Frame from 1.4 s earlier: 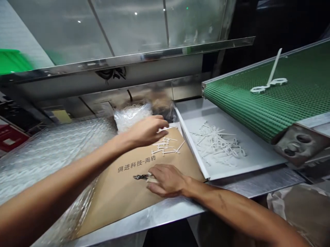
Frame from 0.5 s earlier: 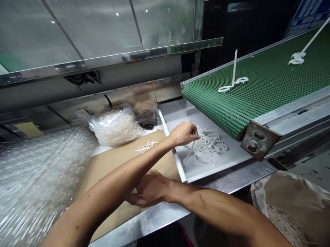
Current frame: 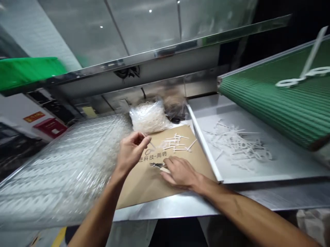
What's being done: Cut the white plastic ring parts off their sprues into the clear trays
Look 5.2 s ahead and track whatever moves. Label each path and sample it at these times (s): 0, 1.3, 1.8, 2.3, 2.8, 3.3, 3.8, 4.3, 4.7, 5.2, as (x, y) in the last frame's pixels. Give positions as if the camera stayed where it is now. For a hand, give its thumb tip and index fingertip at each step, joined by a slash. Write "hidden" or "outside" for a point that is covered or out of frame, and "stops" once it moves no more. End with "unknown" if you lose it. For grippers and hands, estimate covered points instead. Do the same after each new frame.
small side cutters: (161, 167) (158, 173) (158, 174) (158, 174) (158, 174) (158, 174) (158, 174) (157, 175) (157, 182) (157, 181)
white plastic sprue with rings: (151, 145) (152, 160) (152, 162) (154, 162) (155, 163) (156, 164) (167, 157) hidden hidden hidden
white plastic ring: hidden (142, 169) (142, 171) (143, 171) (144, 172) (144, 172) (143, 172) (135, 175) (71, 204) hidden
left hand: (151, 138)/(149, 142) (143, 171)/(142, 165) (143, 173)/(141, 167) (145, 175)/(142, 167) (146, 175)/(143, 167) (146, 175)/(144, 167) (145, 174)/(143, 168) (137, 179)/(136, 171) (72, 207)/(78, 190) (84, 141)/(94, 133)
right hand: (162, 173)/(165, 166) (156, 176)/(158, 181) (156, 177)/(158, 184) (156, 177)/(161, 185) (156, 177)/(163, 186) (156, 176)/(163, 186) (157, 176)/(166, 185) (156, 177)/(159, 185) (160, 185)/(156, 180) (160, 183)/(156, 177)

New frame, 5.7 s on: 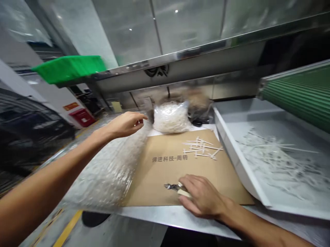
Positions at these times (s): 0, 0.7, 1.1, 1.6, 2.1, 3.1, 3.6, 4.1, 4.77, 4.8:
small side cutters: (178, 189) (178, 196) (178, 195) (178, 193) (178, 195) (187, 170) stops
white plastic sprue with rings: hidden hidden hidden (201, 149) (182, 158) (180, 156) (185, 158) stops
left hand: (146, 124)/(150, 120) (205, 153)/(206, 153) (188, 143)/(191, 140) (202, 147)/(198, 149) (177, 159)/(175, 160) (172, 161)/(173, 156) (174, 164)/(174, 158) stops
right hand: (183, 197)/(182, 189) (180, 206)/(184, 191) (180, 205)/(185, 191) (182, 203)/(185, 191) (181, 205)/(183, 192) (187, 172)/(190, 182) stops

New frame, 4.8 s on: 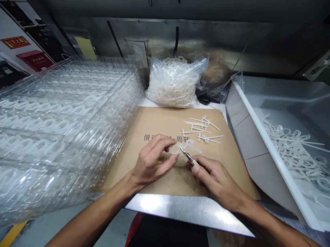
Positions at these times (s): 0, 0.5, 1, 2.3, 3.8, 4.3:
small side cutters: (192, 161) (192, 160) (192, 160) (183, 173) (187, 161) (182, 158)
white plastic sprue with rings: (189, 143) (190, 144) (190, 144) (203, 149) stops
white plastic ring: (174, 148) (175, 149) (176, 150) (125, 220) hidden hidden
left hand: (175, 152)/(177, 145) (175, 153)/(178, 145) (176, 154)/(178, 146) (129, 231)/(136, 209) (197, 103)/(198, 99) outside
right hand: (192, 165)/(193, 176) (192, 164)/(193, 176) (192, 164)/(196, 178) (188, 181)/(182, 170) (188, 167)/(194, 161) (183, 171)/(191, 159)

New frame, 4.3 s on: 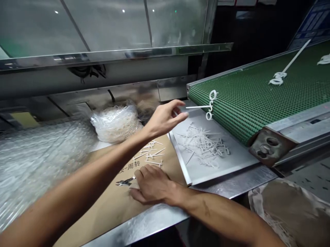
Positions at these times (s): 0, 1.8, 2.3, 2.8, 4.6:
small side cutters: (128, 181) (135, 169) (134, 169) (135, 171) (133, 190)
white plastic sprue with rings: (210, 106) hidden hidden (118, 170) (111, 173)
right hand: (129, 192)/(139, 178) (130, 181)/(146, 166) (130, 182)/(145, 167) (134, 180)/(139, 172) (132, 188)/(133, 201)

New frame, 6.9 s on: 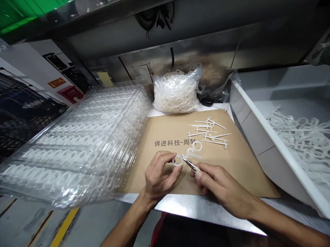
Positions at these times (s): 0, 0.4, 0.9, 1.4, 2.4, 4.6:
small side cutters: (193, 167) (194, 167) (194, 168) (194, 168) (194, 167) (185, 191)
white plastic sprue with rings: (190, 152) (190, 152) (190, 153) (190, 153) (265, 182) (265, 182)
left hand: (178, 164)/(177, 156) (177, 163)/(178, 156) (178, 164)/(177, 155) (178, 164)/(178, 156) (177, 164)/(173, 155) (197, 144)/(192, 140)
right hand: (194, 171)/(202, 187) (194, 171)/(203, 187) (195, 171)/(203, 188) (196, 171)/(205, 188) (194, 169)/(204, 185) (188, 205)/(187, 184)

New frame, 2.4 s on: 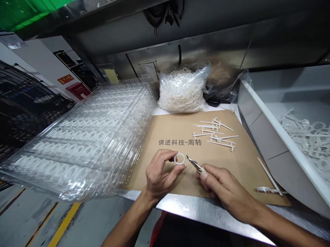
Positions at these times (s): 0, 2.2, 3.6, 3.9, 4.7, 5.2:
small side cutters: (199, 168) (188, 192) (197, 176) (202, 168) (202, 169) (204, 167)
white plastic sprue with rings: (273, 189) (273, 189) (181, 142) (182, 143) (182, 145) (185, 148)
left hand: (182, 164)/(178, 154) (204, 145)/(199, 140) (174, 151)/(173, 144) (176, 151)/(176, 146) (178, 153)/(178, 149) (180, 158)/(181, 156)
right hand: (200, 171)/(209, 188) (191, 206)/(190, 185) (199, 184)/(196, 174) (202, 175)/(198, 171) (203, 176)/(200, 177) (204, 172)/(200, 173)

